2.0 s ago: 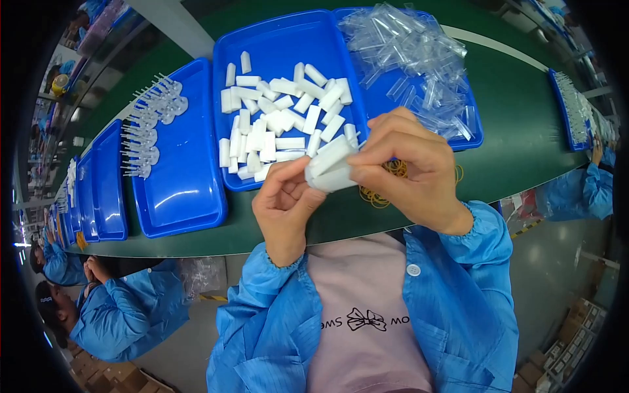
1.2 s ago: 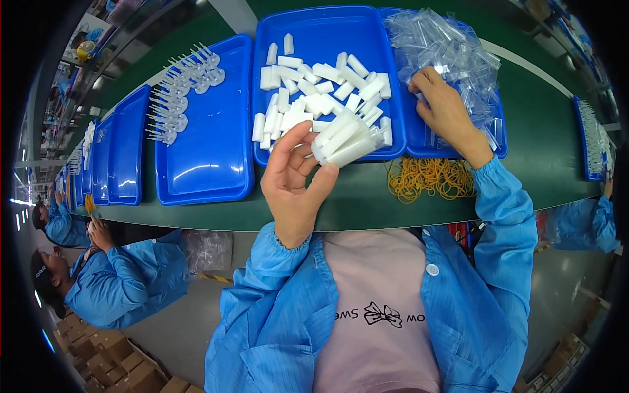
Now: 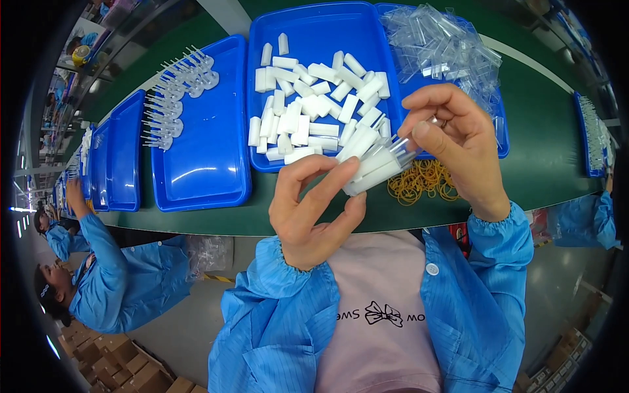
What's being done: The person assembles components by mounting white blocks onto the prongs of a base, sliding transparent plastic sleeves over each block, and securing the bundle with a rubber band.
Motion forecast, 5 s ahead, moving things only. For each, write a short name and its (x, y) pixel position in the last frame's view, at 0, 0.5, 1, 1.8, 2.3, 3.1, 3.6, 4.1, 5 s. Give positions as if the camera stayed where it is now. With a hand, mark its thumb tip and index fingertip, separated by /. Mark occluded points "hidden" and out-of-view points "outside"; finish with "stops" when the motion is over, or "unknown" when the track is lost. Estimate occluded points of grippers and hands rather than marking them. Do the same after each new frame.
pronged base with bundle of white blocks: (371, 162) (367, 166) (368, 166) (370, 156) (365, 164) (366, 153) (353, 146) (365, 153) (372, 166)
transparent plastic sleeve: (408, 138) (429, 148) (407, 143) (414, 139) (393, 169) hidden hidden hidden hidden
transparent plastic sleeve: hidden hidden hidden hidden hidden hidden (420, 95) (407, 121) (424, 145)
left hand: (352, 194)/(353, 163) (344, 199)/(351, 168) (352, 199)/(357, 167) (345, 181)/(328, 144) (347, 195)/(324, 151) (348, 178)/(337, 140) (333, 168)/(311, 127) (349, 185)/(323, 138) (354, 198)/(360, 164)
right hand: (417, 131)/(406, 103) (424, 149)/(425, 116) (402, 144)/(395, 123) (426, 136)/(424, 125) (407, 172)/(412, 156) (418, 112)/(410, 94) (420, 94)/(424, 77) (418, 118)/(418, 97) (429, 148)/(435, 130)

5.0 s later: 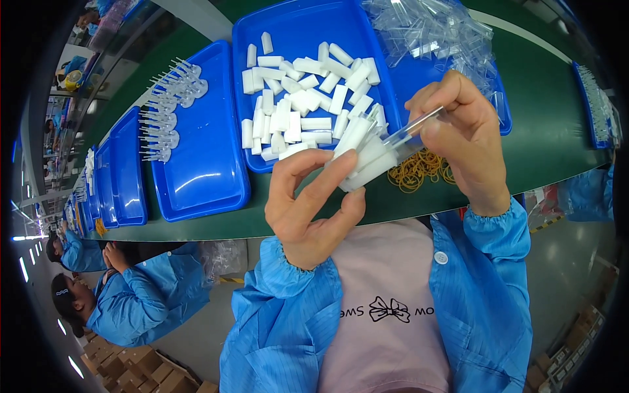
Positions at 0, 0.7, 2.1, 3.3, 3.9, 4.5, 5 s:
pronged base with bundle of white blocks: (364, 156) (374, 163) (382, 171) (376, 144) (334, 140) (364, 159) (368, 171)
transparent plastic sleeve: (415, 129) (419, 129) (399, 177) hidden hidden hidden hidden
transparent plastic sleeve: hidden hidden hidden hidden hidden (409, 123) (392, 150)
left hand: (350, 192)/(350, 156) (357, 201)/(361, 168) (366, 208)/(345, 169) (357, 163)/(366, 126) (338, 168)/(320, 126) (369, 187)/(339, 135) (365, 196)/(355, 148)
right hand: (420, 132)/(425, 112) (419, 132)/(428, 110) (419, 177)/(427, 156) (382, 165)/(376, 119) (445, 97)/(436, 79) (428, 130)/(427, 78) (429, 168)/(416, 140)

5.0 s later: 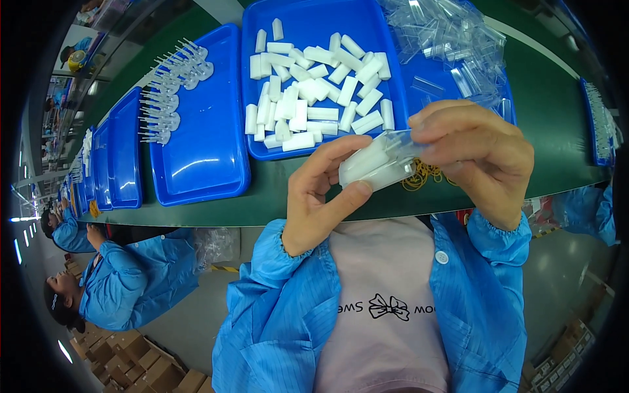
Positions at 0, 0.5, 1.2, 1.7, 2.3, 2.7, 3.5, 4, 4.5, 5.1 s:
pronged base with bundle of white blocks: (375, 165) (374, 165) (366, 162) (367, 163) (380, 160) (380, 173) (376, 181) (301, 156) (288, 171) (347, 171)
transparent plastic sleeve: (405, 144) (437, 141) (409, 153) (416, 154) hidden hidden hidden hidden hidden hidden
left hand: (371, 190)/(363, 140) (372, 193)/(362, 146) (361, 187)/(364, 150) (371, 187)/(356, 132) (379, 146)/(394, 139) (367, 137)/(399, 144) (387, 170)/(402, 157) (322, 152)/(328, 109) (328, 175)/(315, 133) (375, 174)/(367, 143)
right hand: (440, 166)/(431, 137) (476, 151)/(479, 97) (428, 158)/(423, 139) (419, 166)/(417, 129) (381, 210)/(377, 112) (378, 196)/(360, 122) (368, 205)/(356, 158) (415, 168)/(414, 134) (405, 158)/(403, 155) (402, 151)/(405, 151)

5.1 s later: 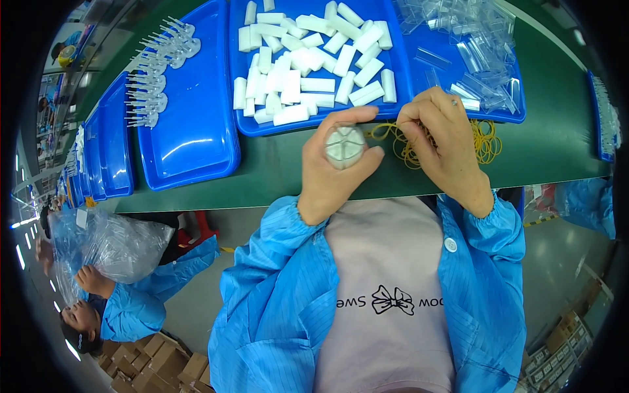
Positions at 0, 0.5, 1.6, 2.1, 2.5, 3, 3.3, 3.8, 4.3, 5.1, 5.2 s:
pronged base with bundle of white blocks: (345, 146) (384, 158) (344, 157) (366, 133) (358, 128) outside outside outside stops
yellow rubber band: (385, 131) (400, 106) (376, 146) (359, 131) (346, 126) hidden hidden hidden hidden hidden hidden
round pronged base: hidden hidden hidden hidden hidden hidden hidden (147, 94) (207, 123) (332, 145) (338, 141)
white block: hidden hidden hidden hidden hidden hidden hidden hidden (371, 40) (390, 48) (388, 54)
left hand: (375, 151)/(367, 117) (403, 177)/(398, 100) (350, 143)/(337, 89) (379, 179)/(331, 83) (372, 157)/(311, 77) (215, 121)/(180, 100) (188, 115)/(176, 99) (154, 102)/(142, 90) (211, 140)/(198, 131) (323, 164)/(315, 143) (329, 160)/(321, 138)
right hand: (405, 126)/(408, 126) (461, 84)/(433, 65) (387, 183)/(365, 99) (384, 155)/(368, 110) (375, 151)/(356, 108) outside outside outside (388, 44)/(386, 21) (405, 33)/(380, 35) (403, 36)/(373, 37)

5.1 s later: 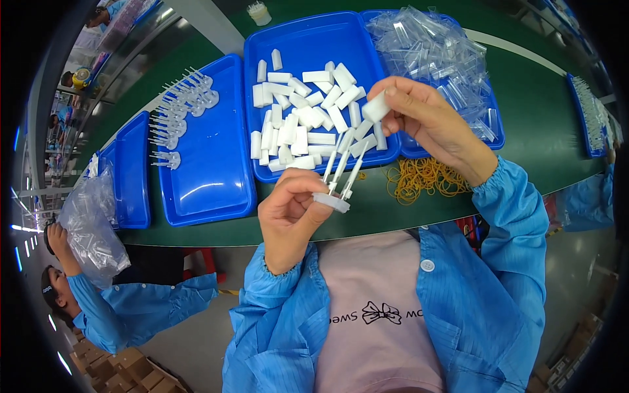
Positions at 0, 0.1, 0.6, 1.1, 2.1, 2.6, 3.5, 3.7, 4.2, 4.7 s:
round pronged base: (336, 189) (341, 185) (348, 183) (352, 185) (323, 172) (335, 172) (353, 179) (352, 180) (342, 168) (328, 168)
white block: (376, 107) (376, 112) (371, 137) (367, 170) (331, 159) (345, 159) (365, 168) (367, 168) hidden hidden
white block: (349, 96) (349, 96) (349, 96) (349, 96) (346, 101) (355, 115) (364, 128) (354, 153) (346, 153) (335, 156)
left hand: (329, 204)/(322, 188) (334, 200)/(327, 184) (342, 196)/(337, 178) (348, 199)/(336, 169) (318, 185)/(312, 166) (325, 182)/(326, 166) (343, 195)/(352, 181) (342, 192)/(348, 177) (334, 182)/(326, 163) (320, 179)/(317, 164)
right hand: (387, 94)/(369, 96) (386, 97)/(364, 98) (376, 117)/(363, 119) (372, 151)/(370, 148) (360, 104)/(352, 93) (369, 117)/(358, 105) (371, 115)/(360, 108) (367, 147)/(360, 139) (369, 139)/(365, 128) (366, 134)/(357, 126)

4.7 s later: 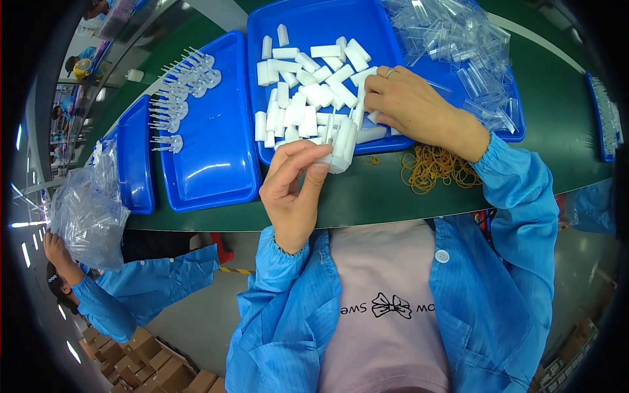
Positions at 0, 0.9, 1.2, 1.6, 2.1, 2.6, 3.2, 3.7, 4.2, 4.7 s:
round pronged base: (337, 152) (365, 163) (365, 165) (362, 156) (332, 154) (351, 167) (365, 178) (356, 165) (352, 162) (338, 167)
white block: (376, 114) (373, 108) (368, 145) (362, 140) hidden hidden hidden hidden hidden hidden
white block: (371, 135) hidden hidden hidden (366, 124) (362, 116) (373, 161) (362, 151) (357, 149) (342, 151)
white block: (395, 121) (395, 121) (395, 121) (395, 121) (395, 121) (395, 121) (395, 121) (395, 121) (383, 113) (371, 106)
left hand: (328, 165)/(325, 148) (357, 189)/(366, 171) (357, 182)/(363, 165) (350, 173)/(340, 153) (320, 166)/(319, 149) (339, 188)/(349, 170) (357, 199)/(363, 176) (346, 182)/(346, 166) (341, 179)/(342, 165) (325, 182)/(324, 169)
right hand: (379, 115)/(370, 107) (375, 83)/(358, 89) (373, 120)/(370, 121) (379, 109)/(378, 111) (378, 125)/(377, 115) (379, 113)/(374, 104) (378, 160)/(373, 160) (393, 113)/(392, 96) (375, 130)/(373, 107) (384, 112)/(384, 103)

